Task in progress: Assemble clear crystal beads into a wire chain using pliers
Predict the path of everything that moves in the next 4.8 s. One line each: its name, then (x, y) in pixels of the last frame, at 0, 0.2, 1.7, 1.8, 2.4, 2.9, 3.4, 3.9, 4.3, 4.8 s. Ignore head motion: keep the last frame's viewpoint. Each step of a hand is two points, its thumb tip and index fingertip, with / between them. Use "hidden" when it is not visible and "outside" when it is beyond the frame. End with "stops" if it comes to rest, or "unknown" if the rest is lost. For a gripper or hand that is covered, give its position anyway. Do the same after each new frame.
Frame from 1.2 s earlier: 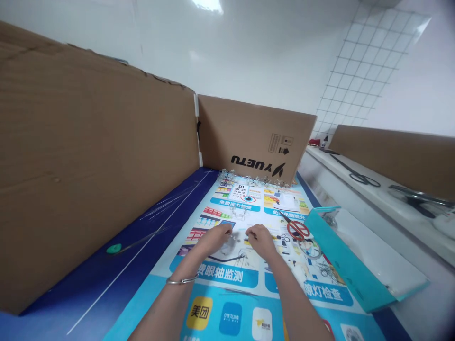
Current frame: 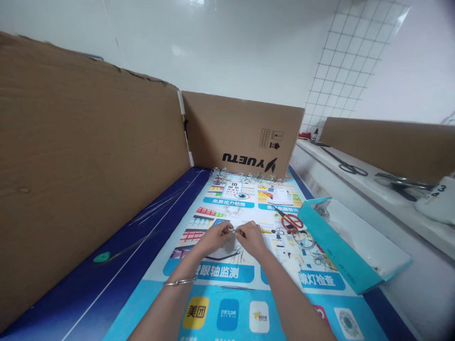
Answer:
yellow-handled pliers: (265, 231) (265, 231) (265, 231) (265, 231) (265, 231) (265, 231) (265, 231) (265, 231) (247, 233) (247, 224)
clear crystal bead and wire chain: (232, 230) (232, 230) (222, 229) (221, 229) (215, 232) (217, 233) (234, 231) (224, 223) stops
left hand: (228, 235)/(233, 231) (229, 234)/(233, 230) (219, 233)/(222, 232) (217, 233)/(220, 232) (214, 235)/(215, 237) (216, 237)/(214, 240) (232, 230)/(231, 235) (222, 224)/(223, 228) stops
right hand: (237, 234)/(237, 234) (237, 234)/(237, 233) (249, 244)/(249, 242) (248, 248)/(248, 247) (245, 241)/(243, 244) (235, 247)/(234, 247) (240, 233)/(238, 234) (259, 248)/(255, 232) (253, 239)/(252, 231) (247, 227)/(249, 228)

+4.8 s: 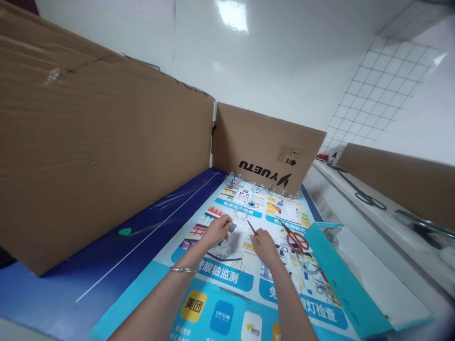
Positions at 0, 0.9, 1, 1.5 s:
yellow-handled pliers: (255, 232) (244, 240) (245, 240) (248, 239)
right hand: (254, 235)/(255, 237) (245, 243)/(246, 244) stops

